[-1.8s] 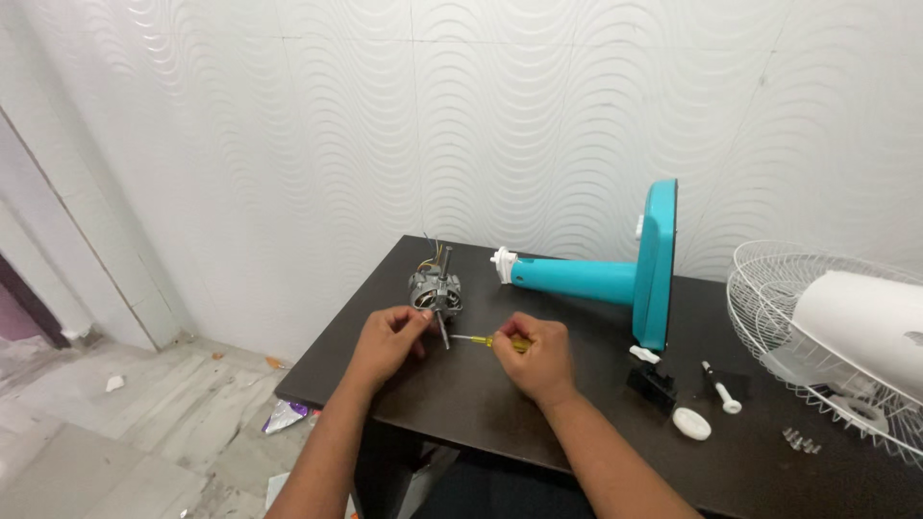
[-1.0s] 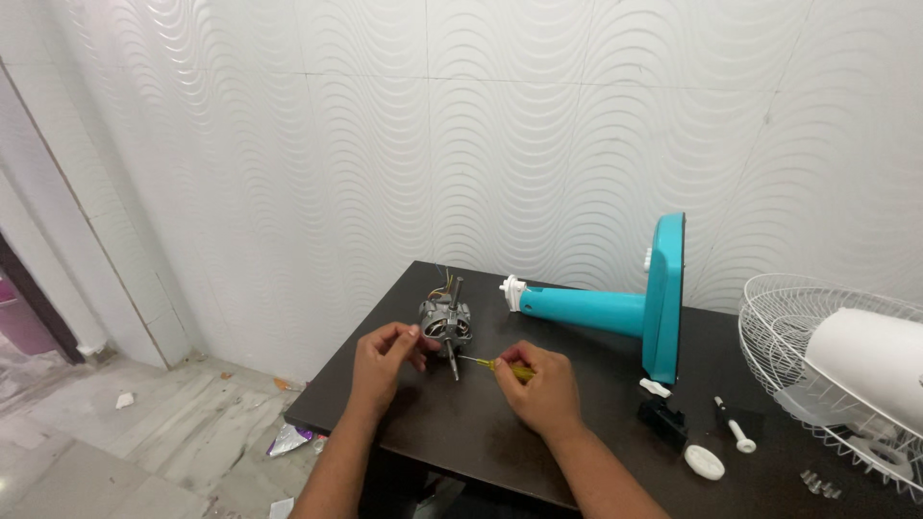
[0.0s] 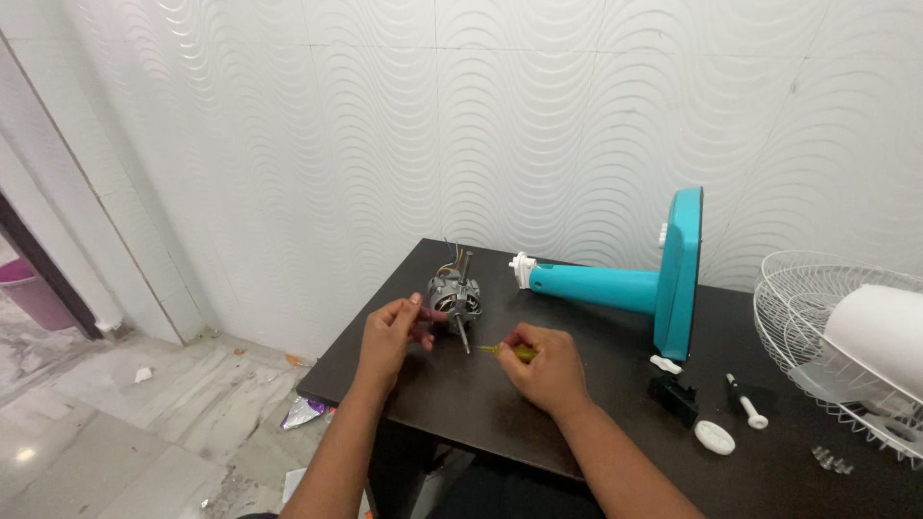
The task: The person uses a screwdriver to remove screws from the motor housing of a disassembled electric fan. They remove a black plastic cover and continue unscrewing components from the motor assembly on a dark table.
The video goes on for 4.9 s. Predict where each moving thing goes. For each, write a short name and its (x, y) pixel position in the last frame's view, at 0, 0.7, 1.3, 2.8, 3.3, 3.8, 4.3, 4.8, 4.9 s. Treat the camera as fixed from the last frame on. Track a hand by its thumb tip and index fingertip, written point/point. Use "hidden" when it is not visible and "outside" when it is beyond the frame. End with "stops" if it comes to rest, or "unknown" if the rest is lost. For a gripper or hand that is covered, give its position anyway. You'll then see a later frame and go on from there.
yellow screwdriver: (502, 350) (504, 346) (508, 344) stops
left hand: (415, 294)/(430, 317) (436, 307)/(445, 336) (436, 308)/(445, 338) (447, 321)/(453, 337) (458, 336)/(459, 346) (457, 340)/(452, 356) stops
right hand: (500, 347)/(511, 345) (502, 341)/(510, 341) (507, 337)/(516, 340) (513, 326)/(522, 329) stops

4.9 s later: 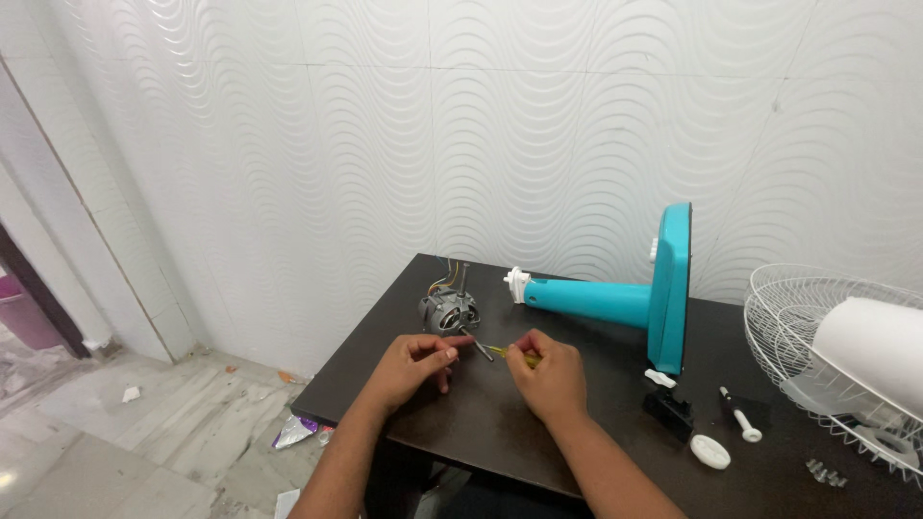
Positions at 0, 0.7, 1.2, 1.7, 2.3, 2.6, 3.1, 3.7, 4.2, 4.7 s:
left hand: (454, 352)/(450, 369) (450, 349)/(459, 353) (458, 358)/(460, 364) (443, 336)/(445, 354) (460, 358)/(457, 370) (454, 353)/(461, 353) (460, 362)/(461, 366) (438, 335)/(449, 336) (460, 357)/(459, 364) (461, 358)/(461, 364)

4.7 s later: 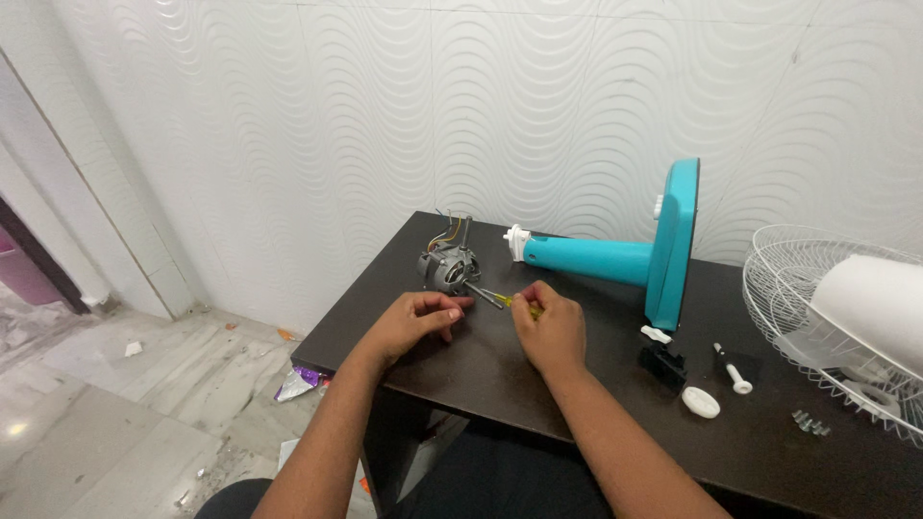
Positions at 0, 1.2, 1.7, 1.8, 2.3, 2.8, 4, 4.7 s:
left hand: (458, 314)/(458, 321) (457, 314)/(459, 322) (455, 315)/(462, 317) (455, 315)/(459, 319) (457, 314)/(464, 314) (454, 306)/(460, 311) (442, 304)/(432, 278) (454, 315)/(438, 288)
right hand: (518, 296)/(524, 303) (505, 306)/(520, 310) (503, 301)/(512, 303) (506, 296)/(515, 298) (513, 299)/(523, 303) (502, 311)/(511, 313) (490, 309)/(491, 284) (492, 310)/(495, 294)

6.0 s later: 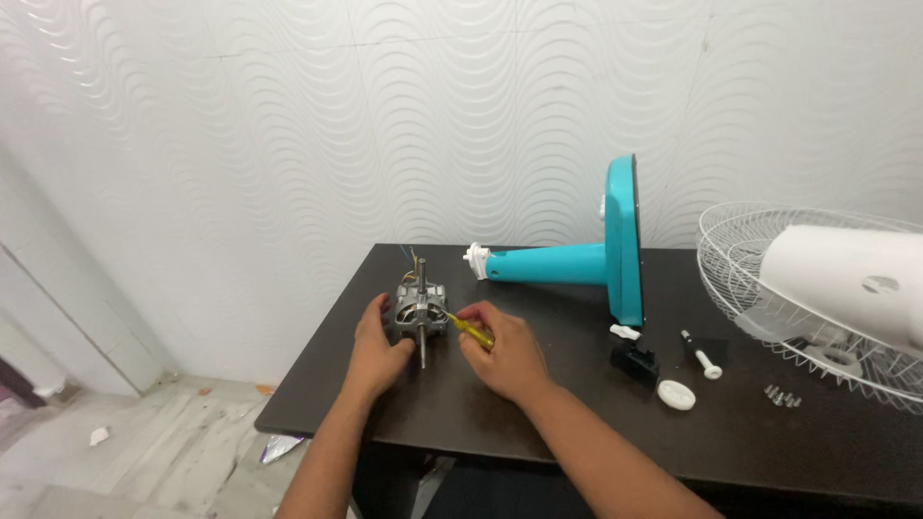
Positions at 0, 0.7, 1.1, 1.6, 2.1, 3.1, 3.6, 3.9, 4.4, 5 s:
left hand: (409, 339)/(383, 291) (416, 350)/(397, 304) (401, 355)/(400, 304) (405, 362)/(396, 297) (409, 368)/(397, 300) (423, 363)/(409, 305) (427, 361)/(416, 309) (428, 358)/(413, 310) (432, 341)/(403, 305) (406, 307)/(406, 313)
right hand: (463, 335)/(464, 315) (456, 328)/(462, 316) (459, 330)/(457, 327) (469, 320)/(458, 328) (476, 318)/(463, 329) (472, 324)/(459, 345) (474, 326)/(462, 340) (483, 322)/(469, 327) (478, 325)/(469, 325) (473, 320)/(465, 322)

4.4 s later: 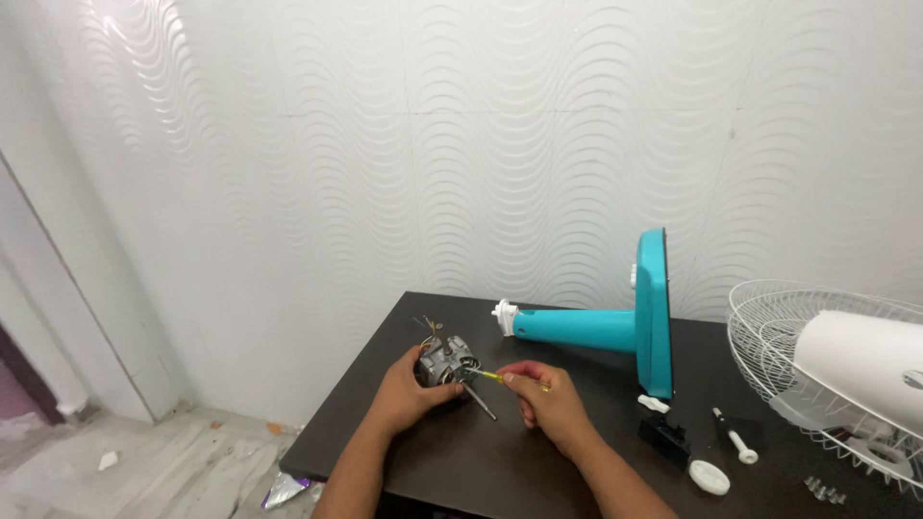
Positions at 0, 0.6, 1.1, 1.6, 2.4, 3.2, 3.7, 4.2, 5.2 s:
yellow screwdriver: (503, 379) (499, 372) (506, 363) (511, 366) (525, 353) (501, 373) (507, 383) stops
left hand: (460, 390)/(433, 350) (436, 352)/(435, 358) (443, 359)/(436, 365) (444, 361)/(434, 364) (428, 351)/(426, 338) (419, 339)/(416, 349) (417, 338)/(417, 348) (418, 328)/(413, 320) (366, 318)/(365, 316)
right hand: (507, 376)/(497, 375) (502, 371)/(493, 371) (515, 361)/(502, 366) (518, 362)/(506, 368) (530, 351)/(520, 345) (503, 387)/(496, 381) (495, 384)/(493, 354) (475, 413)/(473, 362) (459, 383)/(474, 317)

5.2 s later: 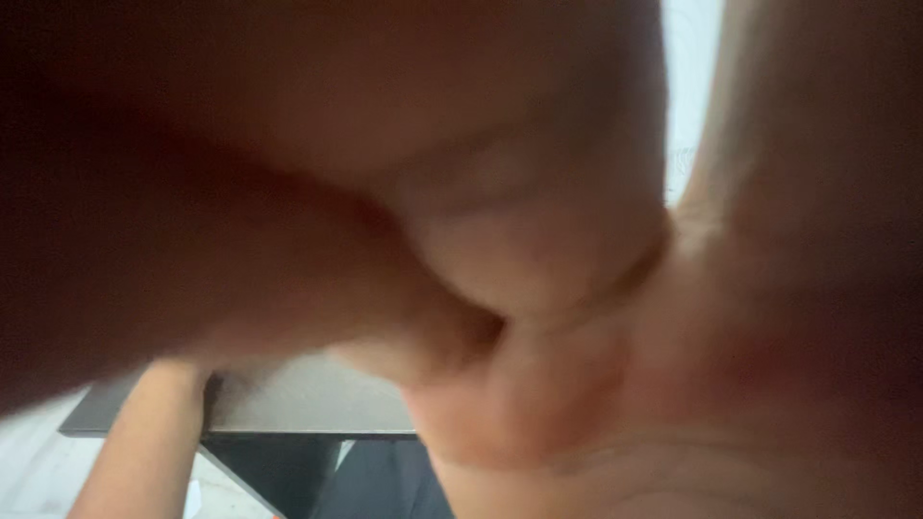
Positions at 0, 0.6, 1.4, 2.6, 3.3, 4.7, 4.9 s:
grey metal fan motor: hidden hidden (315, 294) (315, 295) (325, 289) (333, 278) (328, 280)
yellow screwdriver: (335, 291) (335, 291) (335, 291) (348, 299) (348, 256) (328, 251) (295, 288)
left hand: (222, 257)/(224, 257) (289, 245)/(291, 250) (280, 283)/(289, 285) (282, 284)/(293, 288) (234, 269)/(282, 309) (315, 302)/(290, 256) (330, 321)/(295, 256)
right hand: (270, 297)/(277, 222) (290, 371)/(309, 264) (370, 305)/(395, 288) (383, 308)/(398, 298) (392, 265)/(387, 262) (383, 260)/(388, 268) (350, 292)/(366, 292)

